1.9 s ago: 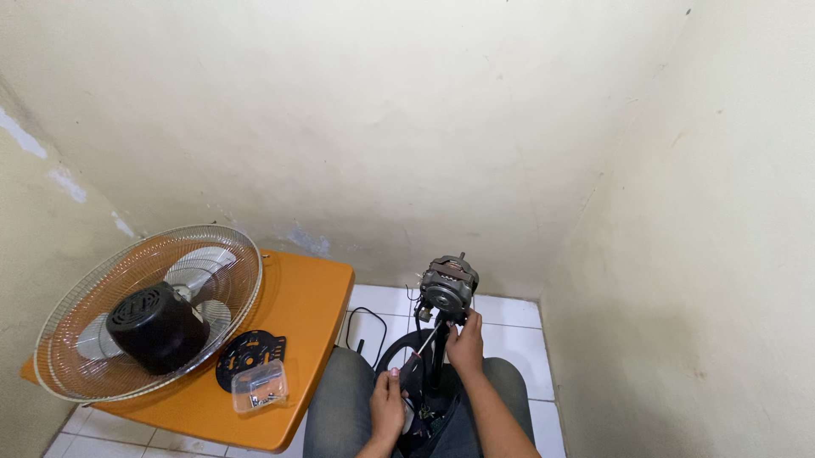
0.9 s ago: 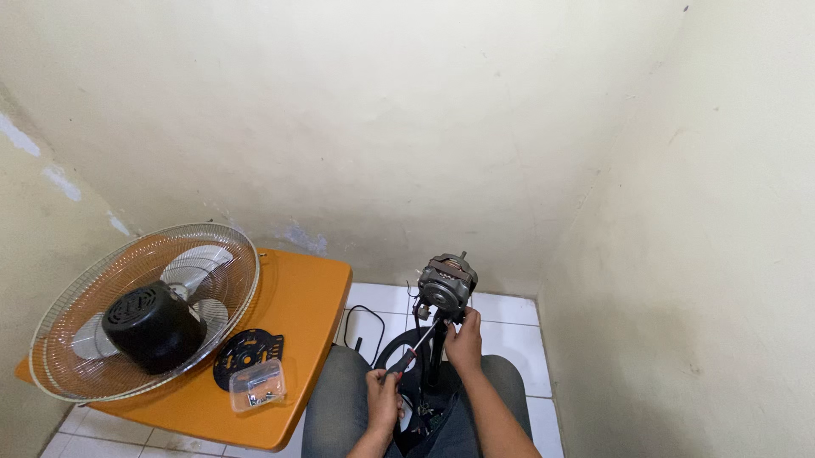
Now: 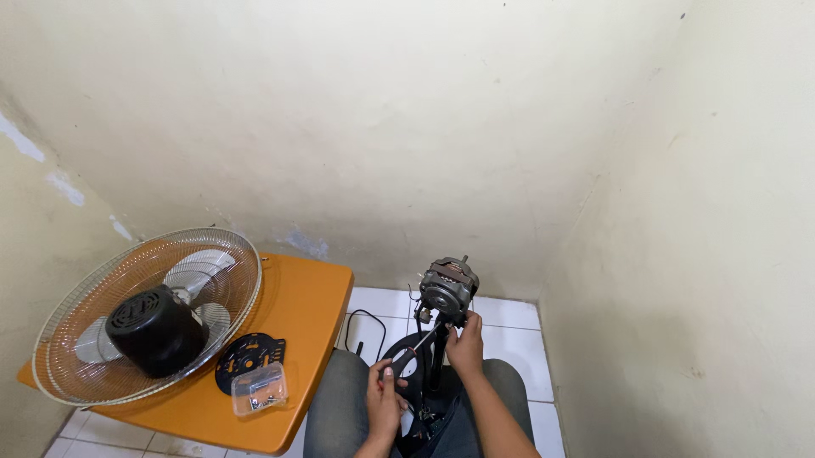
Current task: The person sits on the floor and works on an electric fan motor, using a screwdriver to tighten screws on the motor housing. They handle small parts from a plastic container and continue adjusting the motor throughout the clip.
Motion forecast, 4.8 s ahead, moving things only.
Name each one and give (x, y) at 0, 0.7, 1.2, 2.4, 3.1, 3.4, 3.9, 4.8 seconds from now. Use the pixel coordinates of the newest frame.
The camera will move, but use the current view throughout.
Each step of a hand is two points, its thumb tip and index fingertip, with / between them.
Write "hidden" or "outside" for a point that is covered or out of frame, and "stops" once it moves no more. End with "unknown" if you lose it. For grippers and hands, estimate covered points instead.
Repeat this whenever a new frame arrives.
black and red screwdriver: (406, 356) (407, 360) (406, 359) (407, 359) (415, 359) (420, 365) (423, 367) (423, 372)
left hand: (388, 371)/(392, 364) (383, 371)/(395, 371) (382, 371)/(389, 371) (383, 372)/(392, 372) (399, 375)/(400, 368) (410, 381)/(408, 374) (421, 385)/(414, 385) (426, 387)/(409, 380)
right hand: (452, 328)/(465, 314) (452, 328)/(466, 314) (453, 329)/(465, 314) (453, 330)/(466, 315) (454, 328)/(466, 312) (456, 329)/(466, 311) (452, 338)/(469, 333) (417, 355)/(415, 357)

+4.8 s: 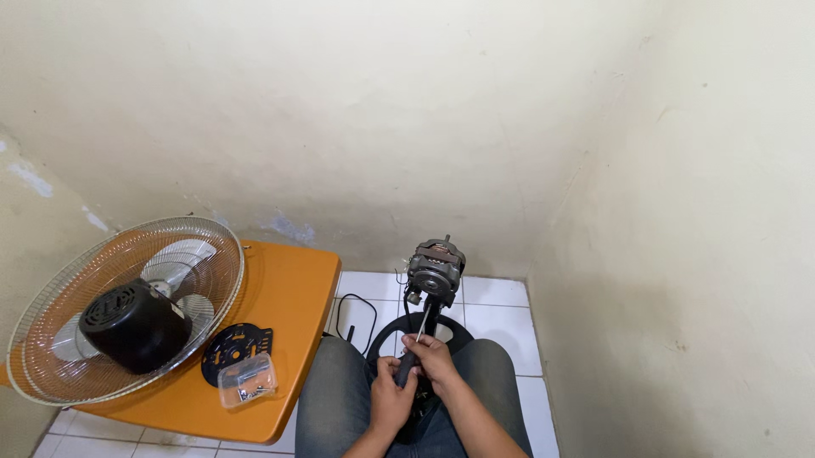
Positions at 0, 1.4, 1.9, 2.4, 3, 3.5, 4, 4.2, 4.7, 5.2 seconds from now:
left hand: (414, 369)/(397, 362) (401, 362)/(399, 357) (412, 369)/(404, 364) (400, 359)/(402, 365) (387, 359)/(400, 364) (410, 363)/(402, 366) (404, 362)/(402, 364) (413, 370)/(398, 363) (399, 365)/(408, 367) (417, 370)/(403, 366)

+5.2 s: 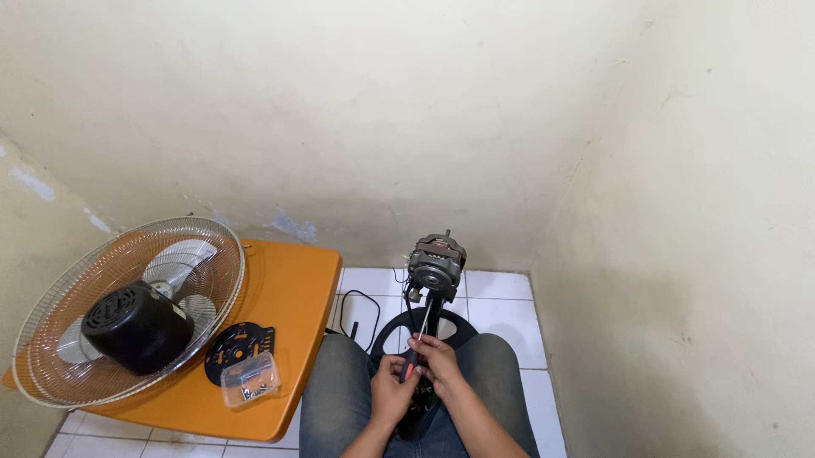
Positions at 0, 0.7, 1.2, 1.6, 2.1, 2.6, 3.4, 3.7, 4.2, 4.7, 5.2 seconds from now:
left hand: (418, 366)/(404, 362) (415, 362)/(404, 359) (397, 356)/(412, 367) (419, 371)/(403, 365) (404, 361)/(410, 365) (420, 369)/(404, 362) (415, 366)/(406, 366) (403, 359)/(411, 369) stops

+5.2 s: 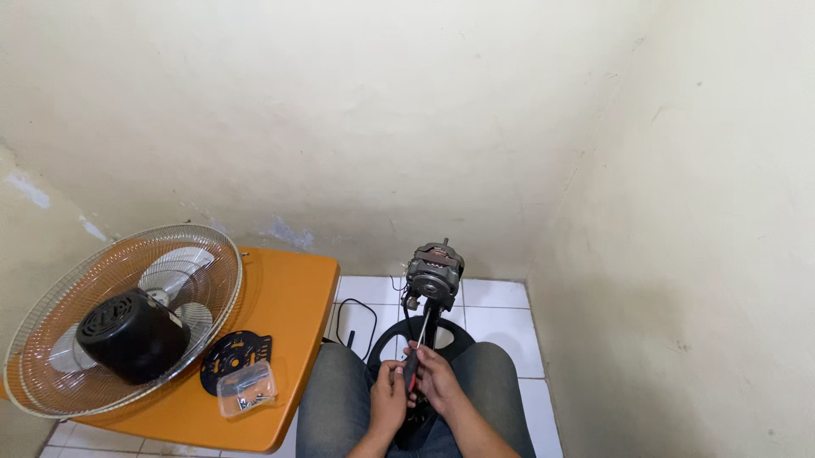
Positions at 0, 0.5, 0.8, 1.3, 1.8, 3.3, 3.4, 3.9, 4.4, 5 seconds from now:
right hand: (420, 350)/(410, 345) (424, 350)/(412, 343) (420, 352)/(413, 344) (415, 355)/(405, 343) (416, 352)/(411, 346) (434, 316)/(440, 291) (434, 317)/(440, 292) (434, 315)/(442, 293) stops

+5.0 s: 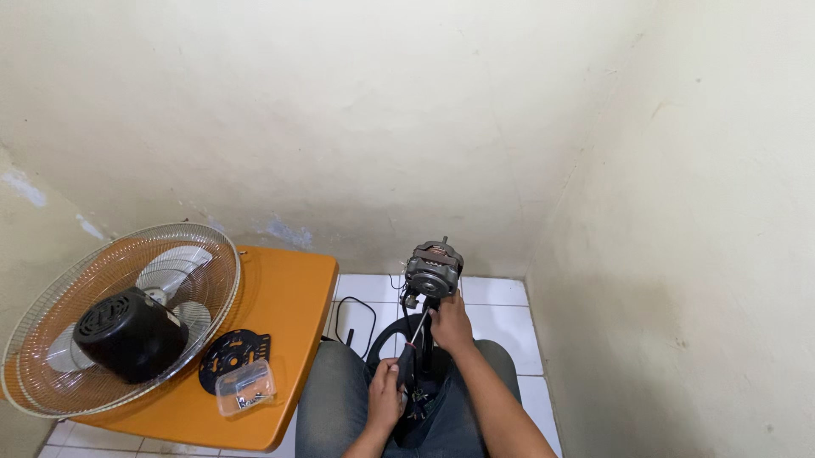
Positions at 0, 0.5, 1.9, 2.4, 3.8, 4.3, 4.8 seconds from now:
left hand: (397, 365)/(404, 366) (425, 382)/(411, 359) (410, 369)/(404, 373) (397, 361)/(411, 375) (402, 364)/(406, 367) (409, 370)/(395, 361) (395, 357)/(401, 363)

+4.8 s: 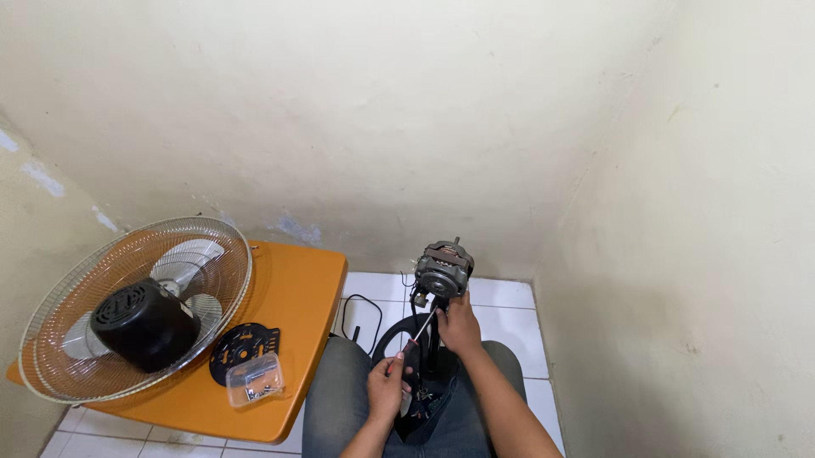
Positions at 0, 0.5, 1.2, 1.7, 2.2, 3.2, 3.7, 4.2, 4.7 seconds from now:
left hand: (401, 355)/(407, 361) (406, 362)/(398, 357) (398, 358)/(391, 351) (385, 352)/(388, 354) (388, 355)/(388, 350) (384, 353)/(386, 346) (383, 352)/(384, 344) stops
right hand: (439, 311)/(449, 300) (445, 310)/(449, 292) (445, 311)/(456, 295) (445, 311)/(459, 295) (444, 313)/(457, 298) (420, 274)/(431, 248) stops

